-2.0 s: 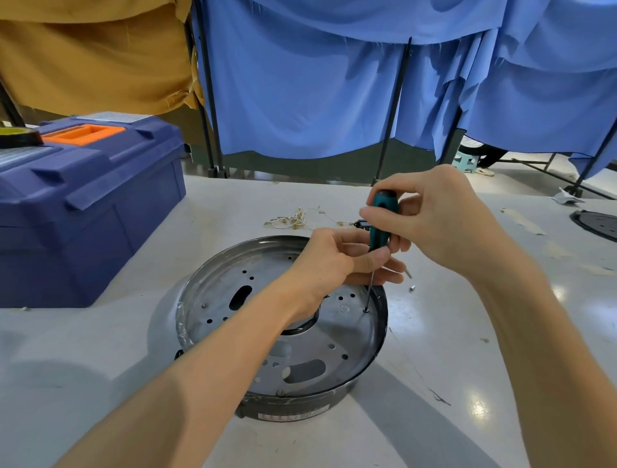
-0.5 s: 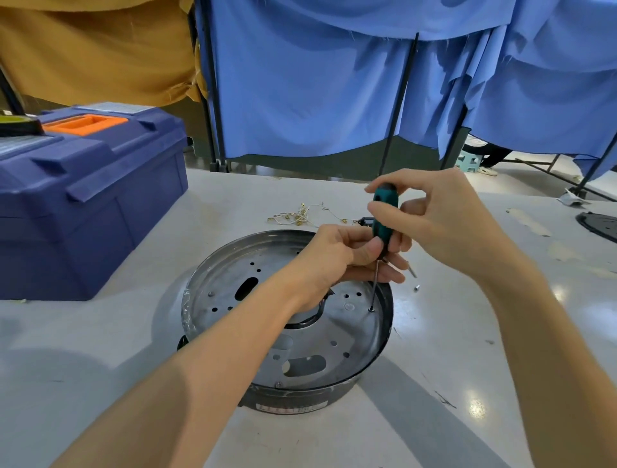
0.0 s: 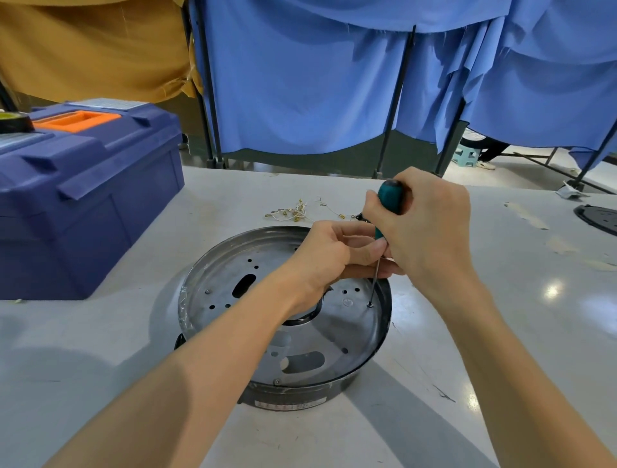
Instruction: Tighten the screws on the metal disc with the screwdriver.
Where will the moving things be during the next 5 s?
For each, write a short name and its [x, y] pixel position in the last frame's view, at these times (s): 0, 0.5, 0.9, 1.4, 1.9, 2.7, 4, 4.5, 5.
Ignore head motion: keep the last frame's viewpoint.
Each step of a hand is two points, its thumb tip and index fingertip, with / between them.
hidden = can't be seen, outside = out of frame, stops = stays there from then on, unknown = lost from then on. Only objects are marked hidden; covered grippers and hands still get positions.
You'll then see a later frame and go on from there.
left hand: [384, 246]/[396, 239] [378, 242]/[403, 250] [385, 251]/[393, 241] [382, 239]/[400, 243] [384, 254]/[392, 242] [376, 246]/[389, 240] [387, 257]/[403, 256] [387, 262]/[401, 249] [382, 254]/[392, 245]
right hand: [372, 189]/[391, 203] [364, 187]/[364, 190] [353, 177]/[381, 209] [377, 186]/[370, 181] [395, 202]/[375, 192] [378, 205]/[367, 188] [390, 205]/[392, 188] [384, 202]/[390, 190] [374, 199]/[368, 191]

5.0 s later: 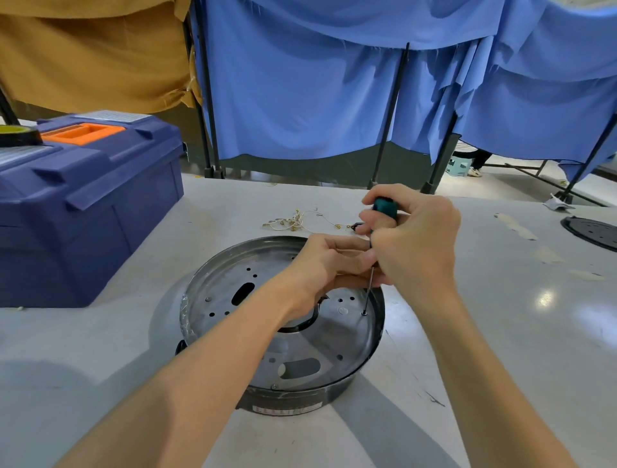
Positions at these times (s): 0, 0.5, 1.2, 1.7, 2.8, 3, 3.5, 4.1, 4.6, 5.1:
teal-handled screwdriver: [375, 256] [385, 258] [371, 253] [373, 255] [378, 258] [376, 255] [387, 259] [404, 293] [415, 315] [419, 335]
round metal disc in black housing: [282, 317] [282, 317] [282, 317] [282, 317] [282, 317] [282, 317] [282, 317] [285, 316] [282, 296] [276, 301]
left hand: [376, 264]/[386, 256] [371, 276]/[388, 276] [376, 258]/[387, 252] [377, 267]/[384, 259] [381, 268]/[391, 260] [377, 262]/[391, 268] [378, 264]/[380, 257] [359, 319]/[362, 311] [356, 297]/[359, 300] [333, 301]/[337, 265]
right hand: [368, 213]/[362, 205] [356, 212]/[372, 194] [351, 191]/[352, 203] [388, 176]/[367, 214] [400, 167]/[369, 214] [368, 158]/[379, 214] [440, 172]/[378, 215] [357, 265]/[374, 272] [374, 276]/[373, 285] [366, 301]/[353, 267]

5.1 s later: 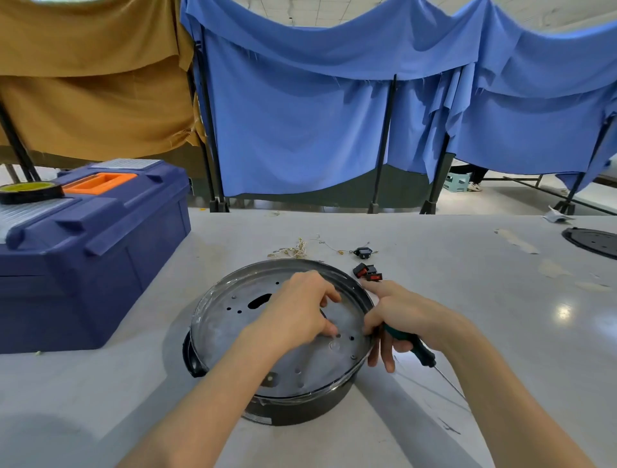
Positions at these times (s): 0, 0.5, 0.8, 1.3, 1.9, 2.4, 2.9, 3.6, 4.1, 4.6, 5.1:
teal-handled screwdriver: [427, 359] [467, 317] [481, 328] [464, 326] [396, 286] [413, 310] [410, 319] [408, 319] [408, 319] [408, 319] [468, 317]
silver screw: [405, 296] [405, 296] [405, 296] [401, 294] [344, 247] [327, 287] [328, 288] [329, 289] hidden hidden hidden
left hand: [340, 329]/[341, 292] [334, 324]/[323, 294] [334, 323]/[323, 294] [326, 312]/[324, 302] [342, 243]/[346, 247] [322, 276]/[326, 281] [325, 278]/[328, 283] [330, 275]/[328, 278] [335, 283]/[338, 277] [326, 288]/[331, 291] [319, 285]/[328, 285]
right hand: [372, 327]/[357, 293] [405, 289]/[404, 285] [413, 308]/[424, 307] [406, 292]/[415, 296] [340, 246]/[348, 253] [340, 284]/[349, 277] [349, 289]/[357, 301] [348, 288]/[358, 300] [349, 287]/[356, 301] [348, 288]/[360, 300] [407, 304]/[405, 296]

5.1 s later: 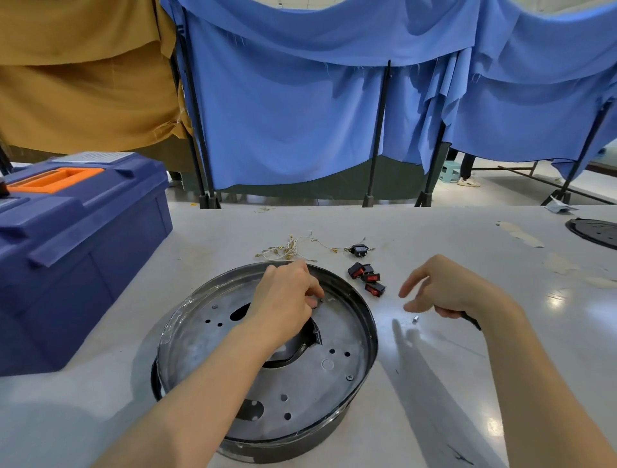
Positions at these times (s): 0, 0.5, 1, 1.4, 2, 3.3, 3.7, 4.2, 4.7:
teal-handled screwdriver: [476, 323] [450, 320] [422, 316] [423, 318] [423, 321] [436, 313] [439, 311] [433, 312] [372, 310]
round metal disc in black housing: [268, 353] [267, 353] [268, 351] [274, 350] [271, 329] [268, 314] [269, 316] [255, 294] [247, 260]
silver screw: [415, 319] [413, 316] [355, 287] hidden hidden [364, 287] [370, 283] [370, 285] [312, 265]
left hand: [310, 290]/[320, 290] [310, 292]/[324, 291] [341, 305]/[325, 310] [365, 358]/[326, 331] [325, 371]/[343, 311] [348, 342]/[325, 336] [340, 336]/[332, 342] [332, 295]/[305, 300] [291, 205]/[266, 220]
right hand: [408, 309]/[406, 301] [415, 315]/[420, 317] [355, 279]/[363, 287] [354, 301]/[362, 306] [354, 292]/[360, 298] [365, 283]/[374, 288] [367, 280]/[376, 283] [372, 290]/[373, 286] [331, 265]/[330, 262]

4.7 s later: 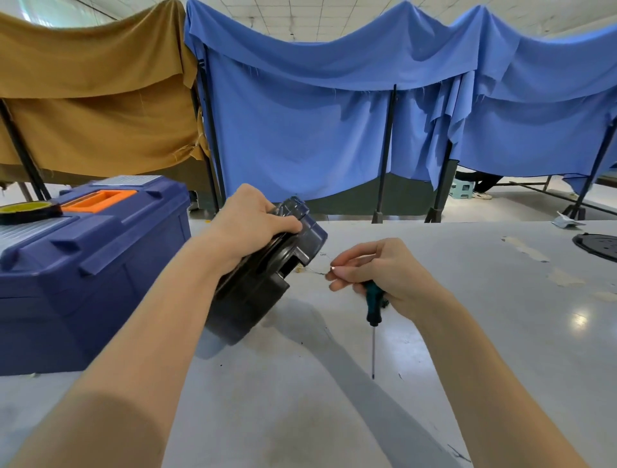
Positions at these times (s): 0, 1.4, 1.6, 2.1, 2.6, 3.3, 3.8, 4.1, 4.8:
teal-handled screwdriver: [374, 317] [334, 298] [332, 299] [338, 302] [352, 294] [346, 313] [369, 344] [374, 372] [385, 405]
round metal disc in black housing: [262, 270] [263, 271] [263, 272] [266, 272] [267, 272] [270, 273] [260, 298] [262, 310] [274, 325]
silver screw: [319, 273] [329, 235] [330, 235] hidden hidden hidden hidden hidden hidden
left hand: [301, 221]/[279, 234] [295, 216]/[282, 232] [297, 217]/[285, 233] [301, 218]/[288, 235] [305, 222]/[295, 234] [307, 216]/[293, 233] [330, 265]/[305, 276] [355, 299]/[303, 318] [329, 345]/[333, 333]
right hand: [336, 275]/[336, 272] [331, 242]/[330, 239] [331, 240]/[330, 238] [331, 244]/[333, 241] [333, 246]/[340, 245] [340, 259]/[333, 245] [353, 283]/[340, 283] [358, 321]/[347, 315] [352, 343]/[353, 342]

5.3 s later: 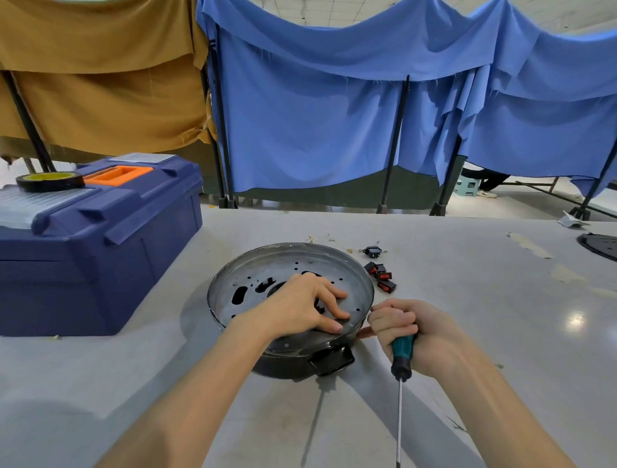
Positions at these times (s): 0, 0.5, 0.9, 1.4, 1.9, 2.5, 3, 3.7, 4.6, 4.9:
teal-handled screwdriver: [401, 370] [417, 343] [415, 274] [390, 278] [384, 280] [356, 274] [350, 269] [355, 271] [351, 268] [350, 267]
left hand: [341, 328]/[346, 316] [343, 332]/[353, 310] [344, 334]/[347, 306] [345, 335]/[345, 307] [345, 336]/[346, 308] [361, 298]/[359, 283] [350, 271]/[365, 271] [351, 273]/[363, 250] [348, 274]/[362, 264] [357, 277]/[363, 263]
right hand: [374, 314]/[399, 311] [408, 290]/[392, 275] [453, 220]/[459, 228] [415, 215]/[418, 227] [407, 211]/[409, 228] [359, 182]/[345, 232] [354, 225]/[327, 220] [335, 238]/[322, 220] [339, 229]/[336, 227] [321, 230]/[362, 235]

